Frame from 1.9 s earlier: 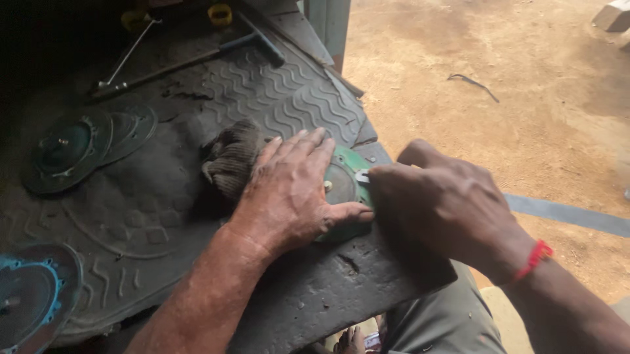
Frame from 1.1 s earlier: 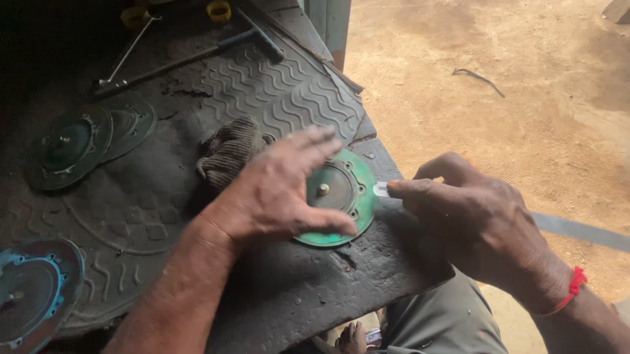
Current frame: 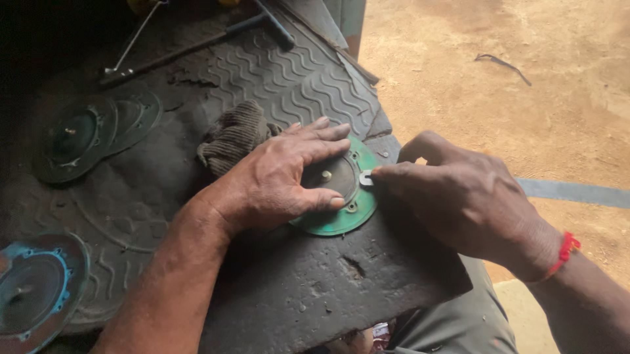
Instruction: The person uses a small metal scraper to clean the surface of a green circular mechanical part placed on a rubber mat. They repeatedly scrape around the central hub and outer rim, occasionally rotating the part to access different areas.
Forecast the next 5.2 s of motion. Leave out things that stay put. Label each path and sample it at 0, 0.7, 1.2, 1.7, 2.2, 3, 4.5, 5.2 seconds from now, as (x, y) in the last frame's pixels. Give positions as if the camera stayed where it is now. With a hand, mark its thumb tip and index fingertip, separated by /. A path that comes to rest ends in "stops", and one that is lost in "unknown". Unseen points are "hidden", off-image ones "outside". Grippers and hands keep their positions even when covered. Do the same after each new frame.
long flat metal scraper blade: (529, 189) (536, 197) (530, 190) (527, 189) (534, 185) (510, 167) (508, 163) (502, 182)
right hand: (400, 194)/(376, 176) (400, 193)/(372, 178) (402, 197)/(375, 179) (404, 194)/(376, 178) (408, 185)/(384, 163) (386, 168)/(369, 158) (387, 174)/(374, 169) (384, 178)/(375, 179)

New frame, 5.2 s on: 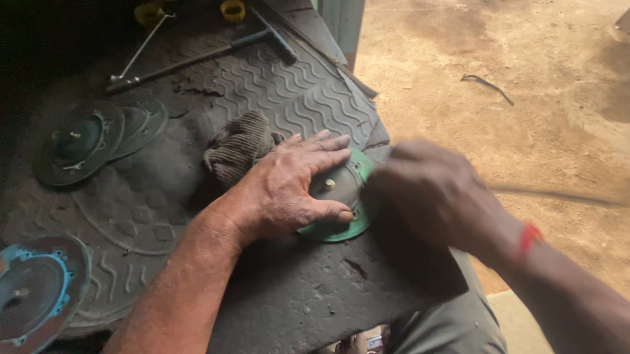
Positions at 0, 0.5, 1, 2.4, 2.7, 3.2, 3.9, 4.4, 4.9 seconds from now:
green circular disc with central hub: (333, 191) (333, 193) (330, 192) (332, 192) (333, 193) (334, 192) (333, 192) (347, 182) (342, 177)
long flat metal scraper blade: (504, 189) (506, 193) (482, 167) (486, 166) (500, 173) (487, 167) (576, 251) (533, 232) (512, 189)
left hand: (346, 220)/(345, 149) (344, 223)/(344, 152) (345, 221)/(347, 150) (343, 223)/(345, 152) (345, 222)/(346, 153) (345, 220)/(348, 151) (338, 215)/(340, 162) (343, 178)/(337, 172) (351, 211)/(344, 152)
right hand: (389, 185)/(381, 186) (380, 176)/(375, 177) (385, 169)/(376, 168) (373, 169)/(371, 171) (391, 173)/(388, 174) (372, 163)/(366, 158) (436, 227)/(417, 209) (442, 183)/(443, 165) (385, 159)/(394, 162)

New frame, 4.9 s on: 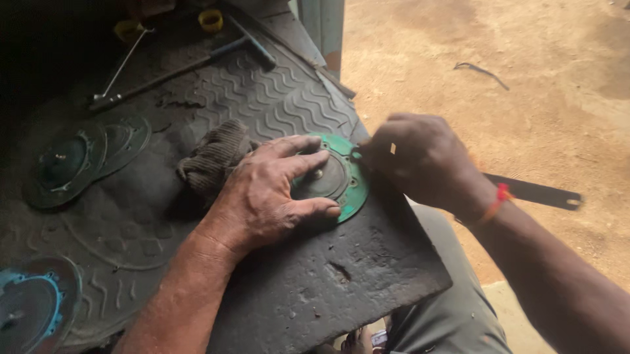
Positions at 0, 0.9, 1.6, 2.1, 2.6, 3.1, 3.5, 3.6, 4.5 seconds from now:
long flat metal scraper blade: (487, 183) (493, 197) (492, 188) (500, 205) (537, 218) (493, 182) stops
left hand: (332, 214)/(323, 155) (332, 212)/(323, 152) (334, 216)/(326, 156) (330, 210)/(323, 152) (318, 174)/(314, 166) (338, 192)/(320, 158) (344, 211)/(325, 150) stops
right hand: (362, 161)/(372, 163) (368, 172)/(374, 171) (371, 169)/(373, 166) (370, 181)/(370, 182) (404, 174)/(399, 162) (373, 160)/(370, 157) (373, 170)/(368, 167) (375, 171)/(370, 171) (368, 176)/(370, 172)

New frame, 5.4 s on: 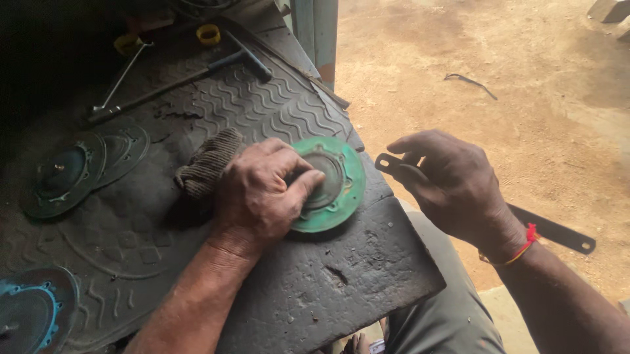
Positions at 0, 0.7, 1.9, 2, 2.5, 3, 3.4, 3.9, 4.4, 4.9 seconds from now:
long flat metal scraper blade: (512, 215) (483, 182) (508, 206) (507, 202) (479, 179) (483, 171) (480, 176) (500, 182) (480, 170) (475, 163)
left hand: (318, 178)/(306, 175) (335, 215)/(313, 156) (319, 180)/(311, 178) (324, 180)/(311, 182) (345, 202)/(319, 159) (345, 202)/(320, 161) (346, 203)/(321, 160) (345, 206)/(320, 161) stops
right hand: (388, 169)/(392, 156) (366, 173)/(367, 173) (382, 174)/(383, 167) (379, 168)/(380, 162) (361, 158)/(374, 163) (362, 162)/(368, 170) (362, 161)/(370, 169) (372, 175)/(373, 169) (365, 169)/(364, 164) (360, 170)/(362, 162)

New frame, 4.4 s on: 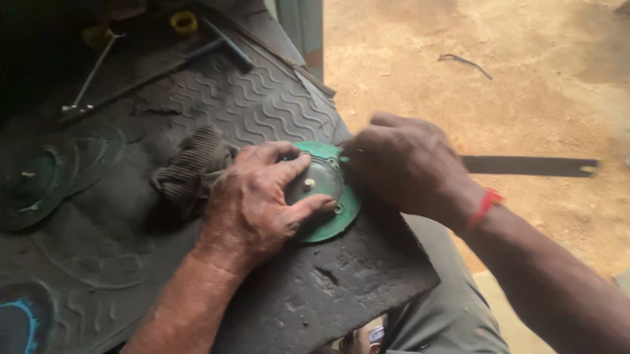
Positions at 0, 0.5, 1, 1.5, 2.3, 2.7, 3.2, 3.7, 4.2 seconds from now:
long flat metal scraper blade: (474, 164) (468, 156) (562, 222) (439, 186) (490, 186) (488, 181) (489, 182) (489, 184) (487, 178)
left hand: (332, 205)/(306, 160) (329, 206)/(304, 158) (330, 207)/(303, 159) (328, 206)/(302, 160) (339, 234)/(301, 154) (336, 231)/(297, 153) (332, 229)/(297, 153) (332, 231)/(298, 155) (334, 234)/(298, 157)
right hand: (353, 166)/(352, 161) (348, 167)/(350, 158) (418, 177)/(414, 164) (422, 193)/(419, 179) (384, 209)/(359, 192) (373, 203)/(351, 195) (373, 207)/(353, 198) (376, 210)/(357, 200) (379, 212)/(357, 201)

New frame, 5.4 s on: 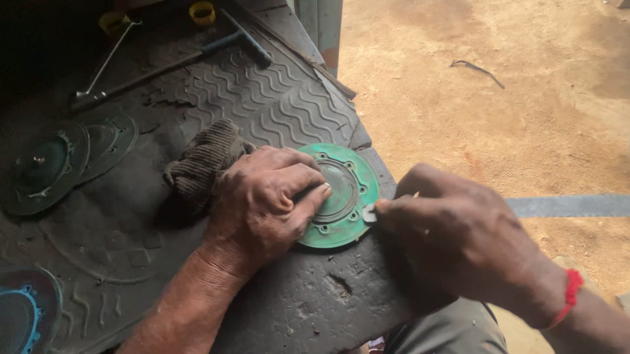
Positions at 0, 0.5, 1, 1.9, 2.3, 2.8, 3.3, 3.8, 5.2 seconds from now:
green circular disc with central hub: (331, 195) (322, 194) (327, 198) (314, 198) (313, 197) (308, 197) (314, 202) (309, 200) (305, 200)
long flat metal scraper blade: (527, 206) (512, 178) (510, 175) (498, 166) (492, 167) (498, 194) (508, 189) (513, 203) (475, 174)
left hand: (325, 190)/(317, 186) (355, 223)/(313, 148) (329, 198)/(321, 173) (330, 213)/(317, 173) (327, 211)/(316, 171) (323, 209)/(310, 168) (312, 202)/(312, 180) (328, 217)/(313, 172) (335, 243)/(322, 166)
right hand: (399, 221)/(382, 212) (393, 203)/(373, 196) (399, 207)/(384, 199) (390, 200)/(369, 196) (389, 199)/(368, 194) (376, 209)/(352, 199) (400, 209)/(381, 196) (403, 222)/(380, 205) (371, 199)/(356, 190)

